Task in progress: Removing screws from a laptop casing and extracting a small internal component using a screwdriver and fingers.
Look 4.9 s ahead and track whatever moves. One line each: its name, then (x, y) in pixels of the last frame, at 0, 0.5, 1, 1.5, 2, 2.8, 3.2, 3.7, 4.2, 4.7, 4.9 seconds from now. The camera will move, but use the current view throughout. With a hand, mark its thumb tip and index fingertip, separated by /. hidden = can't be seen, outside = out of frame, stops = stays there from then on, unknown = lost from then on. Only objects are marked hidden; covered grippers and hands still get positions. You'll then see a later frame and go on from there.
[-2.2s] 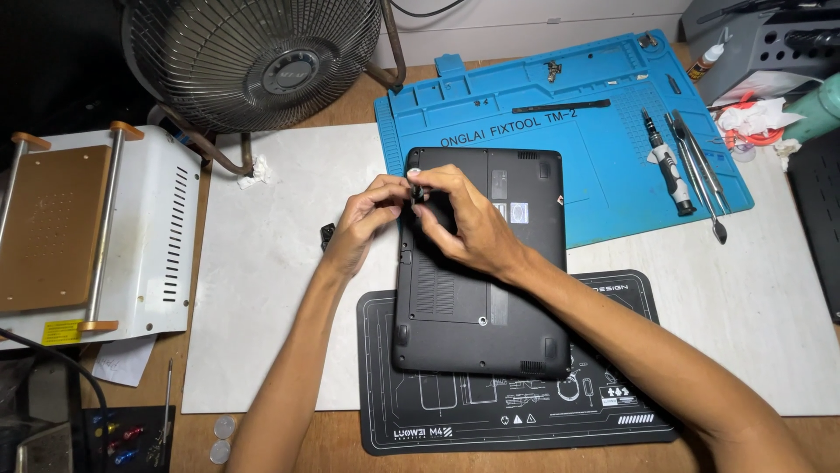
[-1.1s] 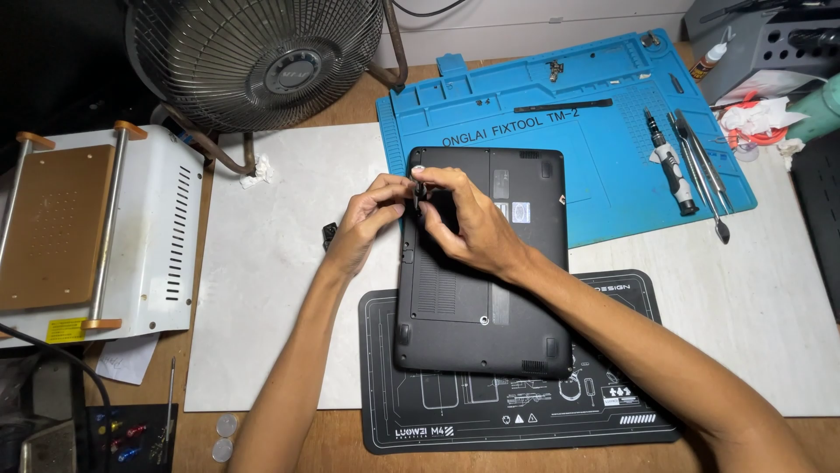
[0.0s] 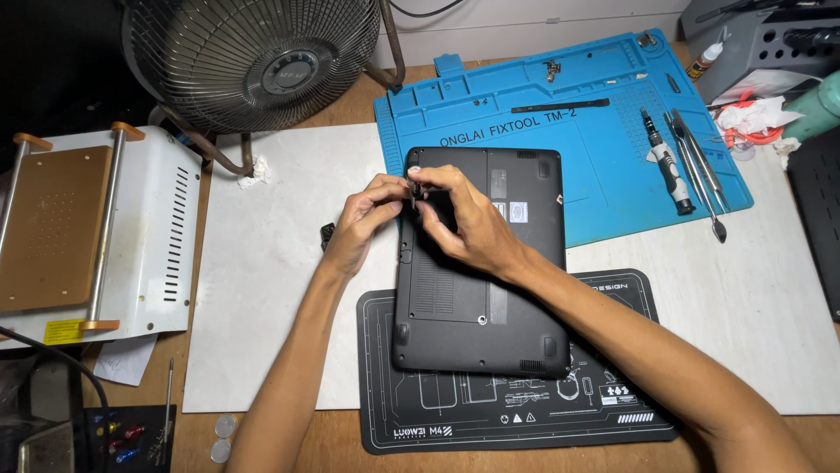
black and silver precision screwdriver: (417, 191) (415, 191) (414, 192) (410, 198) (411, 197) (425, 181) (437, 169) (471, 148) (485, 149) (509, 139) (508, 138)
left hand: (402, 202)/(417, 199) (404, 200)/(420, 196) (401, 200)/(416, 195) (403, 200)/(417, 192) (400, 200)/(410, 200) (414, 211)/(415, 202) (419, 212)/(418, 204) (418, 204)/(417, 203) (415, 186)/(411, 188) (462, 117)/(461, 118) (482, 103)/(484, 101)
right hand: (417, 208)/(411, 177) (418, 209)/(410, 180) (420, 210)/(410, 179) (412, 212)/(406, 182) (411, 213)/(405, 182) (425, 197)/(429, 161) (432, 186)/(448, 143) (471, 148)/(502, 114) (491, 138)/(521, 111) (522, 131)/(551, 113) (521, 129)/(550, 110)

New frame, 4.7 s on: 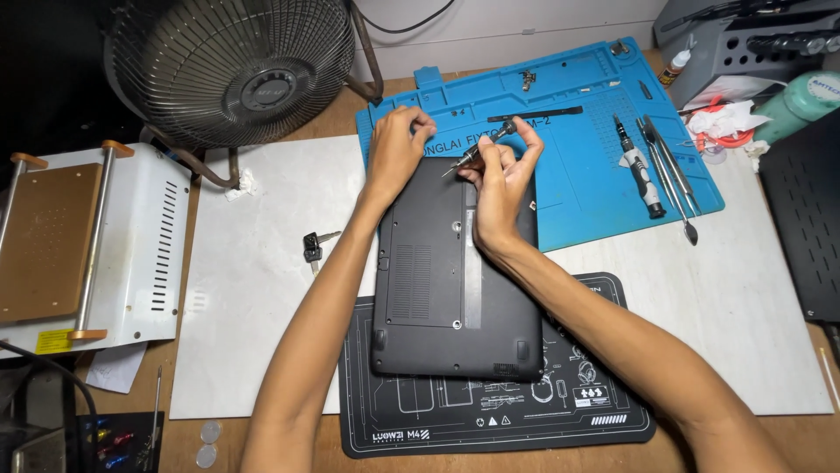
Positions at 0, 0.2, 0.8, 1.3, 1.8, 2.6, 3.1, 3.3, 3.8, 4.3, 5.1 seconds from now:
black and silver precision screwdriver: (478, 148) (477, 148) (425, 170) (372, 232) (375, 238) (522, 119) (554, 128) (558, 127) (550, 131) stops
left hand: (435, 128)/(434, 129) (456, 114)/(458, 112) (401, 142)/(411, 132) (392, 144)/(402, 135) (399, 145)/(412, 140) (362, 132)/(414, 148) (389, 137)/(425, 152) stops
right hand: (488, 141)/(517, 123) (487, 140)/(516, 120) (426, 170)/(453, 132) (377, 247)/(368, 220) (381, 244)/(378, 228) (524, 115)/(561, 95) (549, 137)/(570, 107) (554, 135)/(576, 105) (543, 140)/(563, 109) (535, 137)/(564, 112) (533, 137)/(563, 110)

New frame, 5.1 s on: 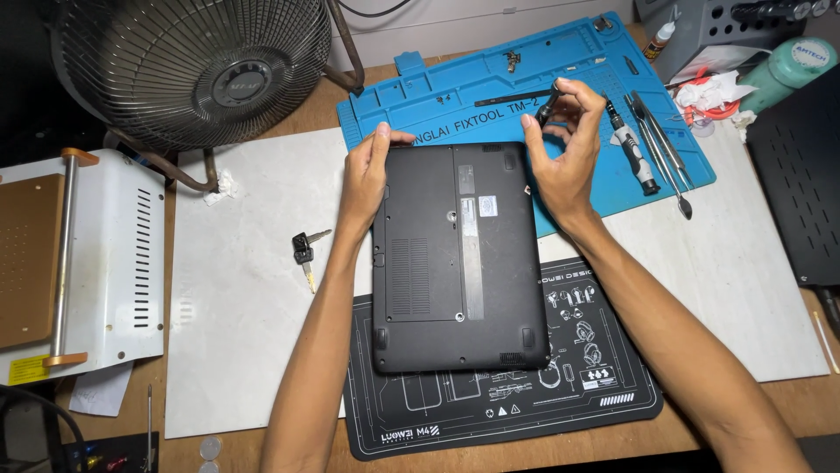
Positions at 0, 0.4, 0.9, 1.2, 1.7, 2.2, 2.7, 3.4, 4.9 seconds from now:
black laptop with red trim: (458, 255) (458, 255) (458, 255) (458, 255) (458, 255) (458, 255) (457, 254) (457, 255) (384, 216)
black and silver precision screwdriver: (546, 110) (545, 107) (546, 104) (546, 102) (560, 99) (539, 117) (532, 123) (534, 123) (520, 128)
left hand: (383, 126)/(416, 140) (387, 126)/(418, 142) (399, 132)/(420, 145) (400, 134)/(421, 147) (402, 145)/(414, 147) (497, 356)/(522, 354) (468, 413)/(472, 374) (472, 407)/(475, 372) (301, 254)/(281, 219)
right hand: (529, 117)/(559, 87) (533, 118)/(558, 84) (533, 116)/(560, 83) (539, 114)/(558, 83) (551, 112)/(575, 78) (531, 117)/(526, 118) (525, 121)/(521, 124) (524, 120)/(521, 124) (506, 128)/(502, 140)

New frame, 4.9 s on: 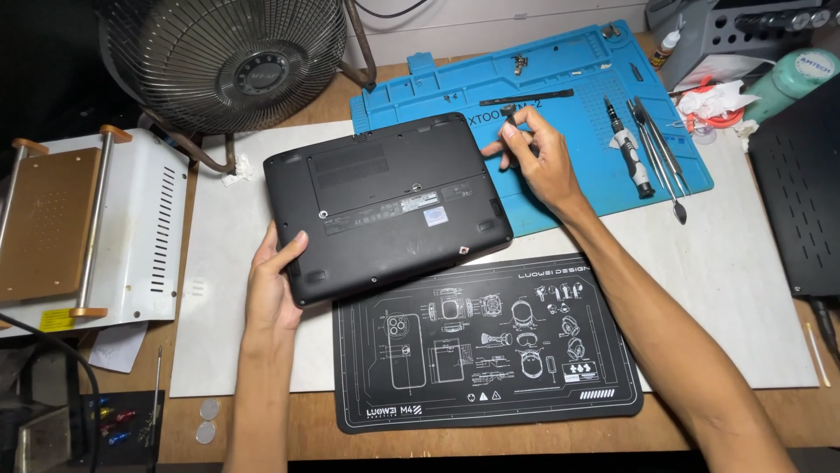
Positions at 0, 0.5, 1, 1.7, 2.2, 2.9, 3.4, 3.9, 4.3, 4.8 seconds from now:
black laptop with red trim: (387, 205) (381, 195) (391, 139) (425, 131) (419, 135) (397, 151) (386, 198) (388, 204) stops
black and silver precision screwdriver: (517, 125) (506, 143) (477, 232) (502, 231) (497, 234) (462, 252) (402, 276) (395, 267) (397, 264) (477, 169)
bunch of keys with black heads: hidden hidden hidden (279, 232) (266, 234) (206, 246) stops
left hand: (304, 231)/(289, 200) (243, 199)/(272, 179) (209, 148)/(307, 103) (273, 244)/(278, 229) (260, 247)/(262, 233) (224, 230)/(253, 212) (295, 228)/(288, 236) (301, 203)/(285, 230) (293, 190)/(286, 238) (446, 166)/(444, 154)
right hand: (504, 125)/(500, 136) (493, 145)/(495, 152) (450, 220)/(454, 197) (459, 203)/(475, 198) (454, 205)/(470, 200) (441, 228)/(436, 216) (401, 266)/(390, 250) (385, 283)/(389, 252) (389, 281)/(397, 253) (477, 179)/(461, 156)

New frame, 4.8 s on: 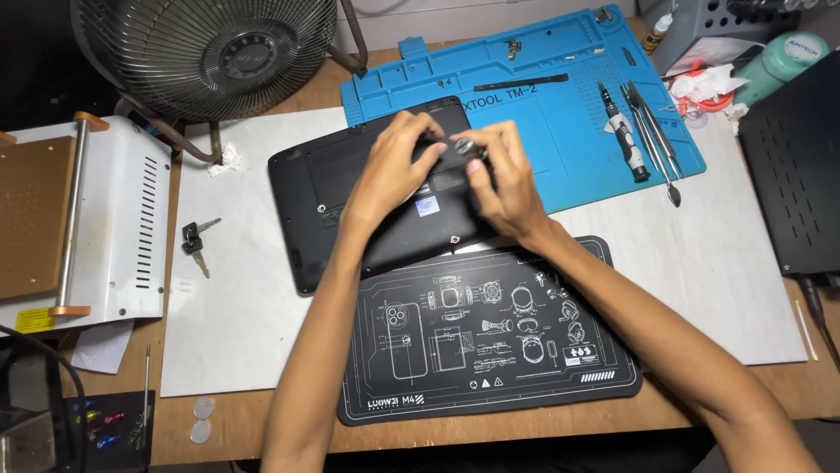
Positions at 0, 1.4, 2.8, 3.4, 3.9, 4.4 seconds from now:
black and silver precision screwdriver: (475, 152) (519, 195) (517, 192) (516, 196) stops
left hand: (442, 151)/(439, 139) (495, 216)/(498, 210) (499, 224)/(503, 210) stops
right hand: (476, 162)/(458, 139) (499, 212)/(524, 176) (506, 206)/(526, 177) (504, 209)/(522, 180) stops

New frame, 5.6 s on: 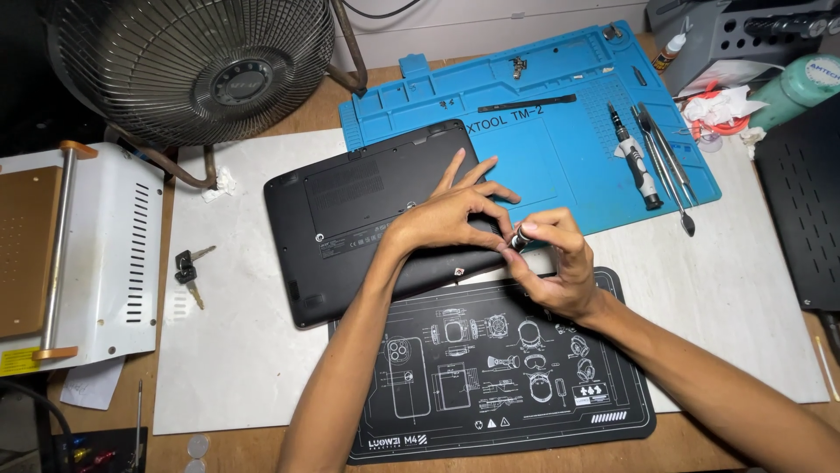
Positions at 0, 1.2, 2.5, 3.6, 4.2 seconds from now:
black and silver precision screwdriver: (520, 238) (521, 235) (519, 238) (539, 227) (541, 215)
right hand: (509, 252)/(528, 225) (512, 249)/(528, 223) (509, 252)/(527, 222) (530, 238)/(569, 213) (530, 225)/(532, 201)

